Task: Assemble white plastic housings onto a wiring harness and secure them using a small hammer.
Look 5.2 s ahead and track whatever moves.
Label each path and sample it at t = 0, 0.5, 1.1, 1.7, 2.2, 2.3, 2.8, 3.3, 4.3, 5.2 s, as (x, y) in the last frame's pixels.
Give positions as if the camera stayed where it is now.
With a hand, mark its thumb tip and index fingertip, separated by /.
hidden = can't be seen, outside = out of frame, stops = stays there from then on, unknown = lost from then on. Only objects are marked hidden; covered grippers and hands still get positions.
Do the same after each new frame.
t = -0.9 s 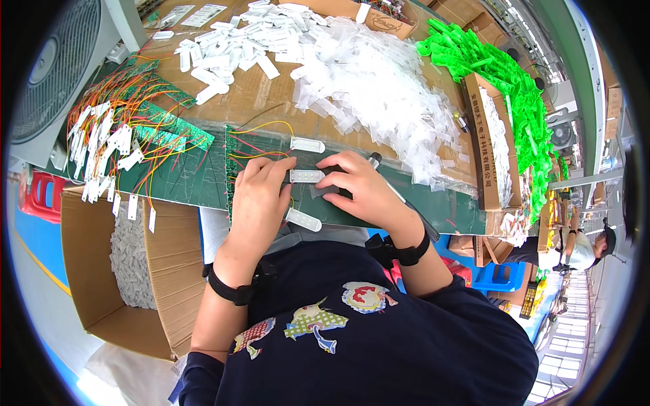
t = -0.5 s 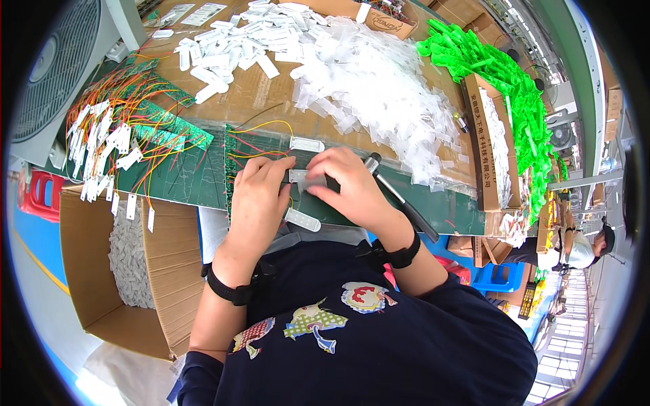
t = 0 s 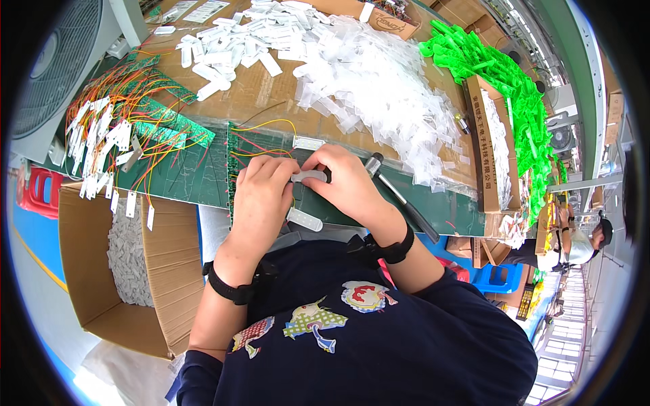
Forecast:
small hammer with black handle: (373, 165) (373, 165) (371, 169) (329, 176) (326, 170) (325, 170) (343, 168) (374, 160) hidden (374, 158)
white plastic housing: (308, 177) (310, 177) (311, 177) (306, 176) (307, 184) (307, 183) (300, 176) (311, 176) (296, 191) (302, 197)
translucent plastic cover: (312, 176) (314, 176) (312, 177) (306, 176) (307, 184) (307, 183) (300, 176) (311, 176) (296, 191) (302, 197)
translucent plastic cover: hidden hidden hidden hidden hidden hidden hidden hidden (361, 121) (302, 145)
left hand: (288, 187)/(295, 170) (287, 186)/(296, 173) (286, 185)/(295, 174) (287, 184)/(297, 174) (290, 191)/(297, 171) (290, 194)/(296, 172) (281, 188)/(291, 152) (286, 186)/(298, 163) (279, 194)/(283, 181) (275, 154)/(285, 138)
right hand: (306, 183)/(310, 171) (308, 184)/(311, 172) (376, 183)/(384, 173) (335, 191)/(333, 169) (333, 191)/(329, 174) (331, 193)/(327, 176) (336, 192)/(341, 160) (382, 180)/(382, 166) (361, 125)/(367, 117) (314, 156)/(315, 148)

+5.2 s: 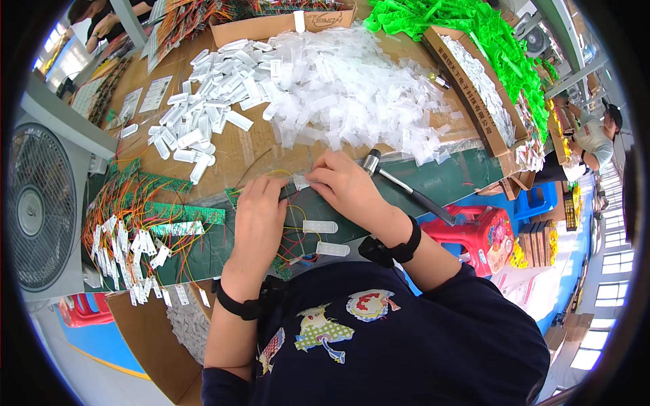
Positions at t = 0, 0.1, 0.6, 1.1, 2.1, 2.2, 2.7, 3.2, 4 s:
small hammer with black handle: (371, 163) (371, 163) (371, 163) (371, 163) (368, 166) (363, 166) (335, 176) (307, 184) (353, 155)
white plastic housing: (303, 183) (300, 191) (305, 195) (304, 194) (307, 193) (307, 193) (306, 193) (301, 197) (298, 194)
translucent plastic cover: (302, 181) (300, 191) (305, 195) (304, 195) (307, 193) (307, 193) (306, 193) (301, 197) (298, 193)
left hand: (283, 201)/(284, 184) (285, 206)/(286, 187) (288, 212)/(291, 193) (289, 213)/(287, 190) (291, 216)/(295, 199) (291, 216)/(295, 200) (290, 215)/(294, 202) (289, 214)/(277, 186) (212, 259)/(211, 259)
right hand: (317, 185)/(315, 178) (314, 191)/(312, 185) (319, 187)/(318, 181) (320, 192)/(316, 180) (386, 179)/(382, 167) (381, 180)/(378, 167) (343, 203)/(333, 179) (329, 206)/(314, 183) (300, 209)/(296, 199)

